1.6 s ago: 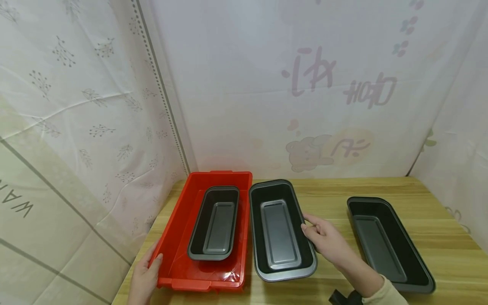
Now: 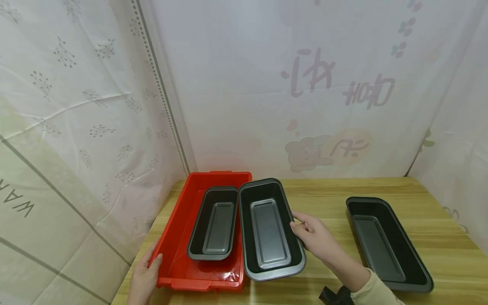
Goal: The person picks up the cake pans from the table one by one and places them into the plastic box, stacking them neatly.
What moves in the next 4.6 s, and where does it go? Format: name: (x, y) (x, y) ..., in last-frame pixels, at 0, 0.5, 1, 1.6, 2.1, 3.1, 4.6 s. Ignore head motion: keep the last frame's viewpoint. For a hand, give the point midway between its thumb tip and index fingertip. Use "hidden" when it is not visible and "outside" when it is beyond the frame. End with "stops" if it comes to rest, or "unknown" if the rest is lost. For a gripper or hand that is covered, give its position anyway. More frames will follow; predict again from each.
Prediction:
dark metal loaf pan: (271, 229) (266, 228) (260, 226) (252, 224) (245, 224) (233, 222) (220, 217)
right hand: (282, 219) (279, 218) (271, 217) (263, 215) (257, 215) (246, 213) (233, 210)

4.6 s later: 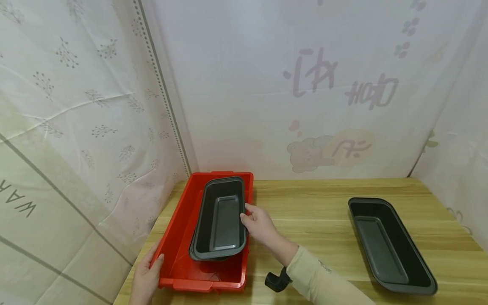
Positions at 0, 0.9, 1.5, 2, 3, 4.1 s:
right hand: (234, 210) (229, 211) (225, 212) (226, 213) (228, 231) (238, 225)

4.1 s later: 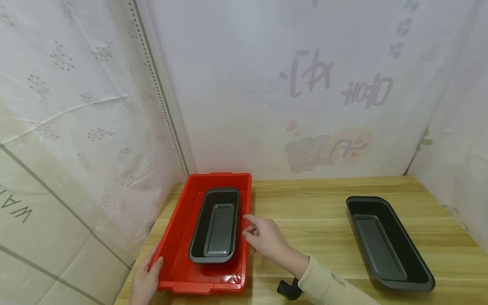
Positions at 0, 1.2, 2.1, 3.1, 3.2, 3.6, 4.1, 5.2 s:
right hand: (236, 226) (291, 227) (325, 234) (386, 241) (392, 243) (409, 248) (422, 261) (417, 259)

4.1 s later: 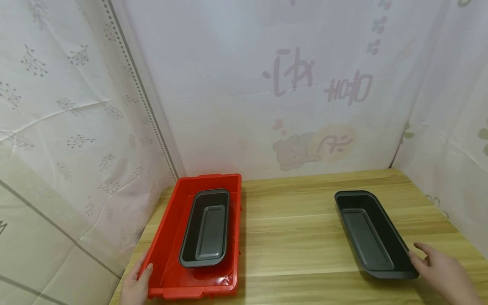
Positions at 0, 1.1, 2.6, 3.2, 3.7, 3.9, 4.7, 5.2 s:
dark metal loaf pan: (373, 234) (373, 234) (362, 228) (354, 225) (346, 222) (342, 221) (329, 219) (318, 218)
right hand: (408, 251) (403, 250) (391, 244) (382, 239) (374, 236) (370, 235) (354, 230) (343, 228)

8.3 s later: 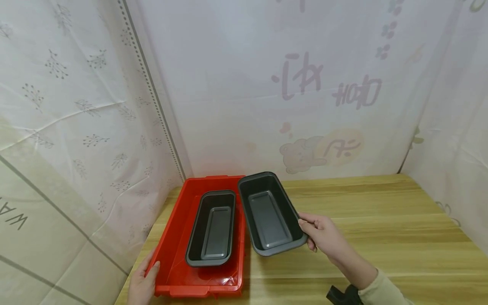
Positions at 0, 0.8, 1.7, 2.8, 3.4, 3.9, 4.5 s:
dark metal loaf pan: (271, 213) (258, 215) (242, 217) (226, 219) (218, 220) (215, 222) (212, 222)
right hand: (292, 219) (277, 219) (260, 221) (241, 223) (232, 225) (227, 226) (224, 226)

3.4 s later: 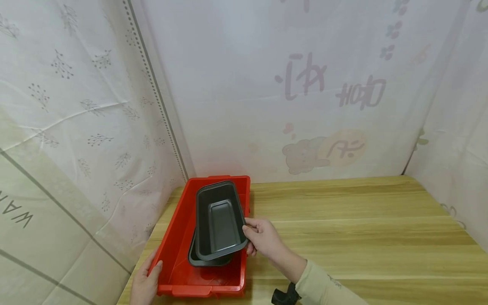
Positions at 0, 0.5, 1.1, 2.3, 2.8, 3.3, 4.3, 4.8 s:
dark metal loaf pan: (220, 220) (217, 222) (215, 222) (214, 225) stops
right hand: (234, 225) (230, 226) (226, 227) (223, 232) (223, 238) (224, 240) (223, 245) (224, 248)

